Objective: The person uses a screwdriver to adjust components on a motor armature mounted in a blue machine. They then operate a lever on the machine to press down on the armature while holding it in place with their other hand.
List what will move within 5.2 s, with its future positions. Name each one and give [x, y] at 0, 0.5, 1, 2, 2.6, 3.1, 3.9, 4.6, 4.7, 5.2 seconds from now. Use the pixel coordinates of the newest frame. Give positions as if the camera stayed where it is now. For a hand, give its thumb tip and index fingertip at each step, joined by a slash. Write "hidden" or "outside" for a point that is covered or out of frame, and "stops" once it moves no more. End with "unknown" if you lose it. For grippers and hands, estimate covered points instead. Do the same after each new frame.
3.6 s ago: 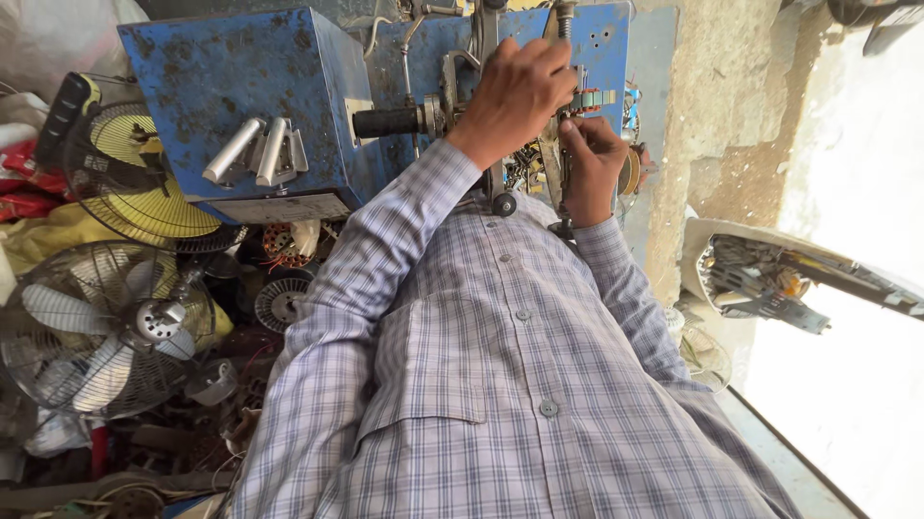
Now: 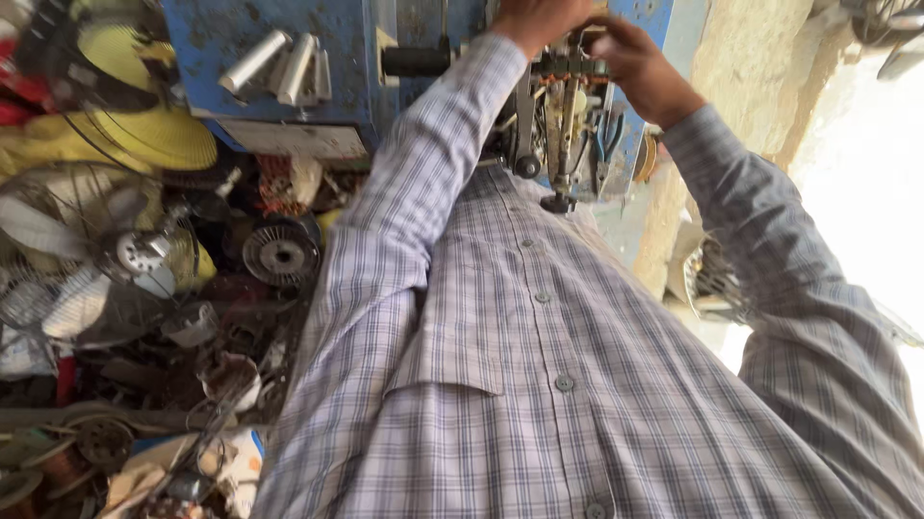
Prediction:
green motor armature with copper windings: [572, 66] [585, 72] [589, 76] [583, 64] [584, 67] [582, 67] [584, 62] [585, 64] [585, 65] [588, 75]
right hand: [603, 44]/[584, 30] outside/[591, 0] [586, 29]/outside [574, 34]/[574, 32] [576, 36]/[572, 37] [577, 41]/[576, 37] [576, 42]/outside [578, 38]/outside stops

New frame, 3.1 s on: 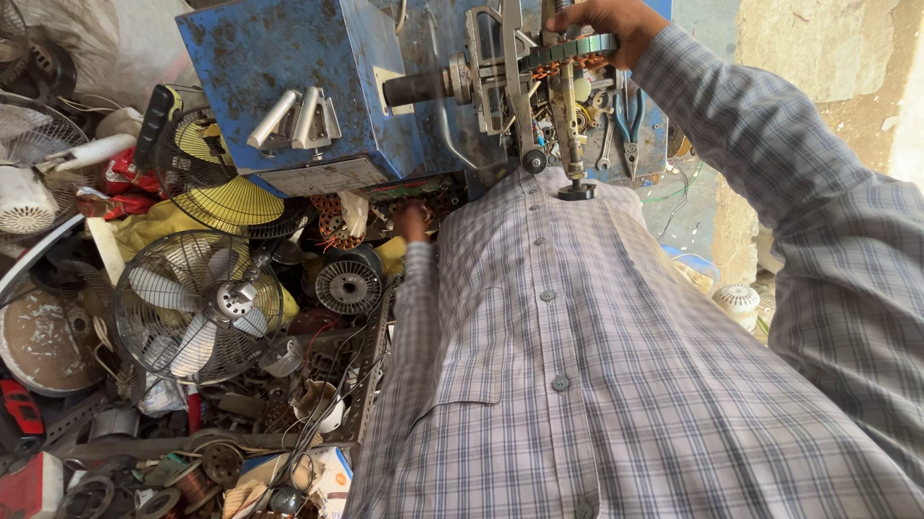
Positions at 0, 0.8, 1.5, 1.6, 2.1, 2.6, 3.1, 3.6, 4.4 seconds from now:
green motor armature with copper windings: [570, 52] [573, 48] [575, 49] [575, 50] [579, 59] [573, 47] [575, 75] [575, 52] [576, 53]
left hand: [401, 182]/[406, 180] [233, 144]/[240, 132] [237, 143]/[242, 129] [237, 142]/[241, 128] [246, 146]/[252, 137] [226, 166]/[240, 162] [242, 148]/[246, 135] [236, 144]/[241, 138] [237, 141]/[244, 137]
right hand: [558, 29]/[559, 26] [558, 30]/outside [560, 26]/outside [560, 26]/outside [563, 24]/outside [558, 15]/outside [561, 33]/outside [560, 26]/outside [559, 25]/outside

